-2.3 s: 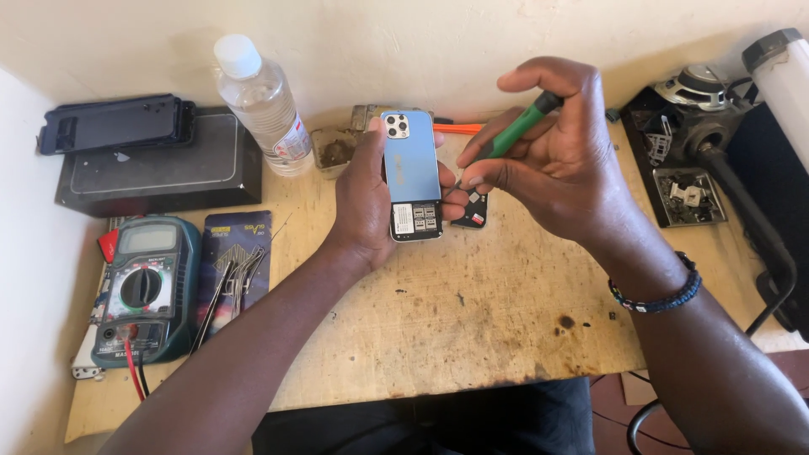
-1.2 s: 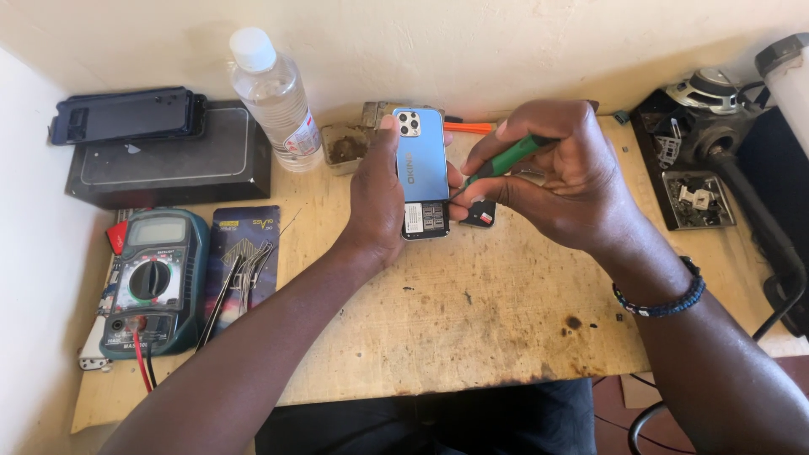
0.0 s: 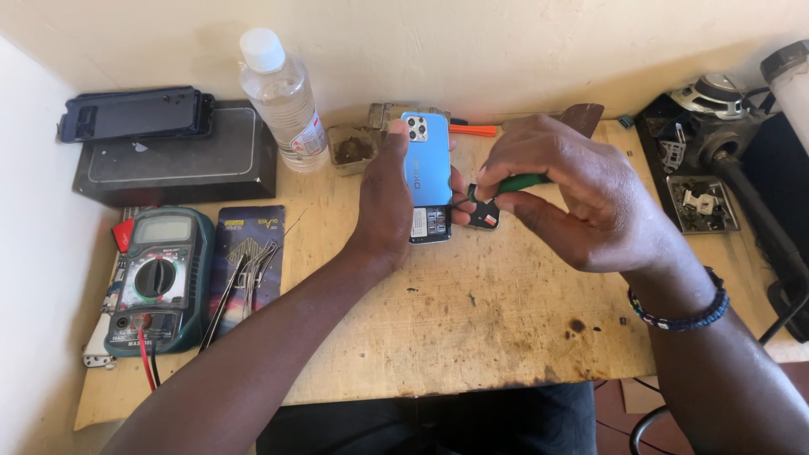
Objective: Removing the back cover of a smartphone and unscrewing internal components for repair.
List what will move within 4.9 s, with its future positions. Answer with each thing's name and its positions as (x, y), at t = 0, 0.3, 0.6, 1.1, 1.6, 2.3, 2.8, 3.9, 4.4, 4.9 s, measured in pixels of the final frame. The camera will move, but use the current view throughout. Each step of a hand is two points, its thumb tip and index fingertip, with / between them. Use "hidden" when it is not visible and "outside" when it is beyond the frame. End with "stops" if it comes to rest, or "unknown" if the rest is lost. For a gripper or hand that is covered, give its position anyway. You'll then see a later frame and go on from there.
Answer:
blue smartphone: (427, 177) (425, 175) (427, 176) (427, 175) (415, 162) (407, 157) (411, 149) stops
green-handled screwdriver: (508, 186) (506, 188) (507, 188) (509, 186) (480, 140) (483, 135) (489, 138) (497, 138) (495, 139) (486, 150)
left hand: (395, 123)/(454, 142) (392, 123)/(453, 139) (393, 123)/(457, 144) (393, 123)/(458, 141) (374, 109)/(442, 128) (366, 107)/(436, 120) (372, 98)/(440, 111) stops
right hand: (496, 196)/(484, 179) (489, 191)/(487, 164) (482, 203)/(498, 163) (490, 190)/(494, 159) (441, 151)/(446, 126) (473, 148)/(474, 105) (465, 158)/(482, 102) (474, 139)/(491, 108) (471, 141)/(491, 112) (463, 176)/(477, 130)

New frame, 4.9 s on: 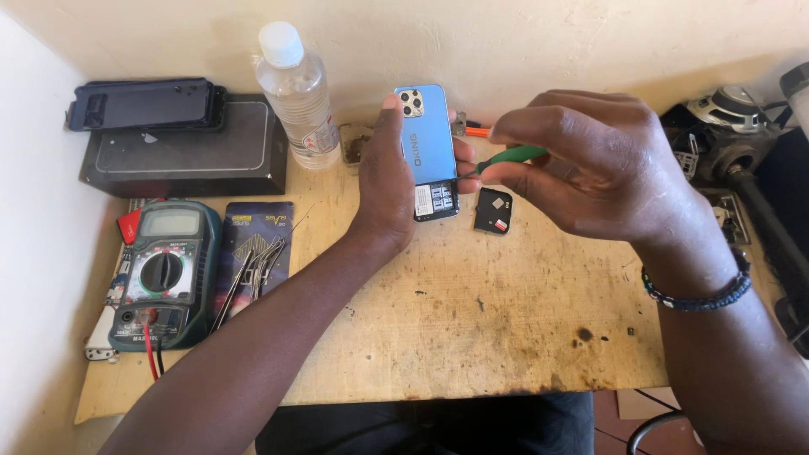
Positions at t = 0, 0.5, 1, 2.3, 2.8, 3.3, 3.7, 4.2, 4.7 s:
blue smartphone: (427, 153) (424, 152) (425, 152) (425, 154) (425, 153) (425, 152) (432, 157) (463, 180) (468, 187)
green-handled screwdriver: (508, 157) (506, 153) (510, 148) (510, 148) (511, 145) (510, 152) (539, 148) (541, 156) (541, 160)
left hand: (390, 96)/(455, 115) (387, 96)/(454, 116) (385, 95)/(455, 117) (388, 99)/(452, 118) (388, 97)/(455, 116) (387, 96)/(454, 115) (405, 96)/(462, 128) (457, 118)/(501, 186) (466, 126)/(506, 172)
right hand: (483, 183)/(500, 136) (487, 168)/(486, 145) (501, 159)/(502, 131) (487, 171)/(498, 96) (484, 175)/(496, 114) (500, 157)/(498, 142) (520, 155)/(533, 135) (532, 169)/(527, 163) (538, 168)/(526, 166)

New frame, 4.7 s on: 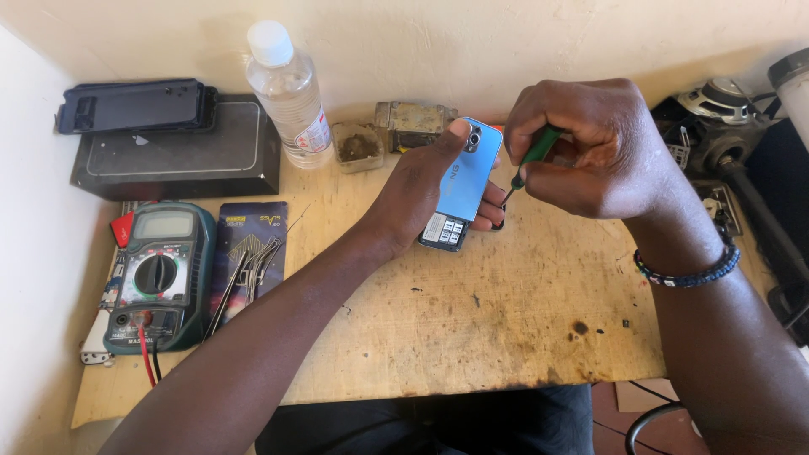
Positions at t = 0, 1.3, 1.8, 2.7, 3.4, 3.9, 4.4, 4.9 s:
blue smartphone: (464, 183) (463, 182) (432, 147) (420, 138) (410, 126) stops
green-handled screwdriver: (536, 154) (545, 151) (505, 152) (482, 169) (482, 159) (478, 166) (478, 157) (481, 152)
left hand: (460, 121)/(501, 168) (458, 119)/(498, 168) (391, 89)/(470, 106) (380, 79)/(449, 89) (369, 69)/(439, 73) (364, 68)/(430, 74) stops
right hand: (533, 163)/(521, 161) (530, 157)/(539, 147) (488, 160)/(512, 148) (478, 173)/(480, 180) (456, 157)/(478, 126) (466, 164)/(465, 153) (445, 194)/(461, 141) (498, 148)/(476, 140)

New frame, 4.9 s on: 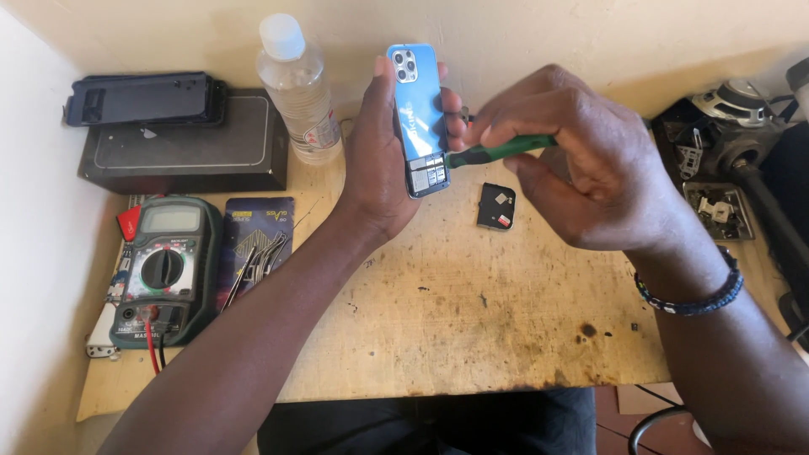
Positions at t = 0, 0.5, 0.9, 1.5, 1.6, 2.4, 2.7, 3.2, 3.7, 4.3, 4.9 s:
blue smartphone: (418, 120) (419, 120) (418, 120) (468, 182) (472, 188) (467, 182) (443, 145) (430, 133) (422, 130) (404, 127) (396, 123)
green-handled screwdriver: (499, 150) (494, 153) (514, 151) (552, 154) (553, 156) (557, 141) (562, 121) (497, 172) (496, 177) (485, 188) (480, 169)
left hand: (380, 62)/(445, 72) (376, 60)/(448, 68) (379, 60)/(448, 68) (499, 174)/(512, 174) (499, 184)/(514, 175) (497, 174)/(509, 171) (460, 102)/(488, 108) (414, 73)/(463, 90) (390, 65)/(448, 86) (370, 67)/(421, 84) (361, 67)/(407, 79)
right hand: (515, 146)/(495, 137) (495, 149)/(498, 161) (517, 155)/(533, 149) (559, 162)/(558, 156) (560, 162)/(561, 157) (568, 147)/(566, 144) (555, 134)/(584, 114) (499, 171)/(505, 177) (492, 172)/(500, 196) (473, 187)/(440, 183) (467, 182)/(466, 140)

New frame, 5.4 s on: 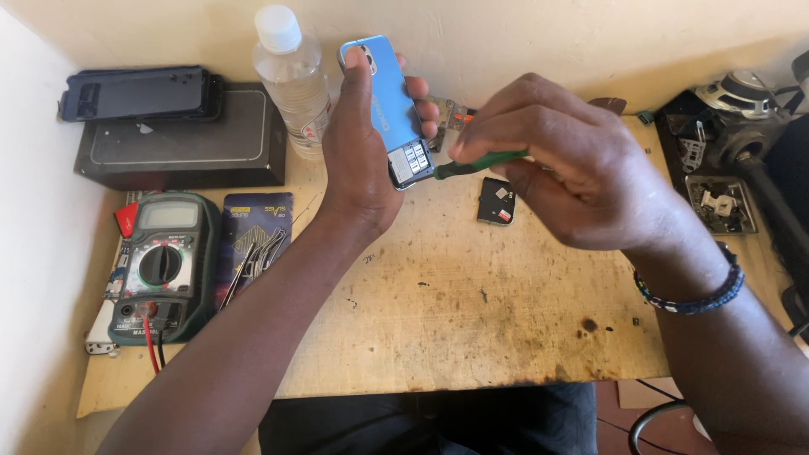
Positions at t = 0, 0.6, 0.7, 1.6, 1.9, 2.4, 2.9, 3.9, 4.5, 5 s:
blue smartphone: (389, 111) (389, 110) (390, 110) (395, 108) (395, 110) (448, 156) (465, 187) (467, 187) (402, 101) (395, 101)
green-handled screwdriver: (477, 163) (476, 159) (476, 156) (480, 155) (486, 153) (542, 144) (548, 147) (554, 147) (523, 142) (513, 141)
left hand: (348, 52)/(401, 61) (346, 51)/(401, 61) (348, 50)/(403, 58) (358, 52)/(413, 60) (357, 53)/(414, 61) (478, 142)/(488, 136) (501, 178)/(508, 172) (501, 178)/(509, 171) (407, 64)/(418, 33) (393, 63)/(403, 38)
right hand: (501, 146)/(465, 149) (478, 160)/(466, 154) (455, 195)/(467, 138) (478, 153)/(482, 163) (485, 153)/(491, 162) (561, 141)/(547, 150) (560, 148)/(553, 153) (564, 143)/(561, 157) (539, 140)/(534, 148) (532, 140)/(521, 154)

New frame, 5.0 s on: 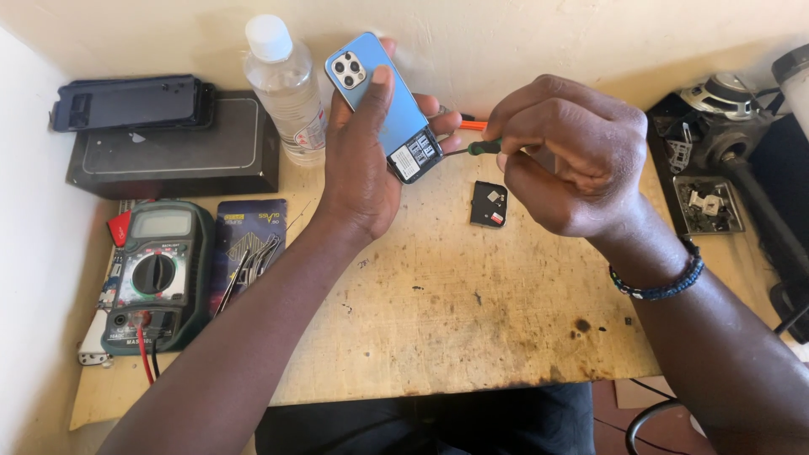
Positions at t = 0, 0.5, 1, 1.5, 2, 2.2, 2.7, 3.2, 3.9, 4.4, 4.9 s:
blue smartphone: (384, 107) (380, 113) (378, 116) (376, 114) (376, 114) (375, 113) (375, 111) (374, 111) (378, 112) (380, 115) (454, 186)
green-handled screwdriver: (501, 145) (498, 146) (498, 145) (493, 141) (489, 130) (490, 133) (490, 134) (492, 136) (496, 136) (511, 135) (532, 153)
left hand: (381, 70)/(391, 46) (373, 74)/(381, 58) (370, 78)/(375, 58) (368, 77)/(374, 60) (369, 77)/(373, 60) (368, 77)/(371, 57) (368, 76)/(373, 53) (368, 74)/(373, 53) (377, 77)/(380, 53) (382, 80)/(388, 55) (483, 165)/(490, 165)
right hand: (519, 144)/(508, 158) (517, 143)/(506, 160) (458, 147)/(469, 136) (477, 140)/(468, 130) (463, 155)/(480, 96) (504, 127)/(471, 123) (464, 140)/(487, 114) (476, 133)/(488, 126) (490, 130)/(498, 130) (508, 127)/(519, 131) (539, 145)/(537, 149)

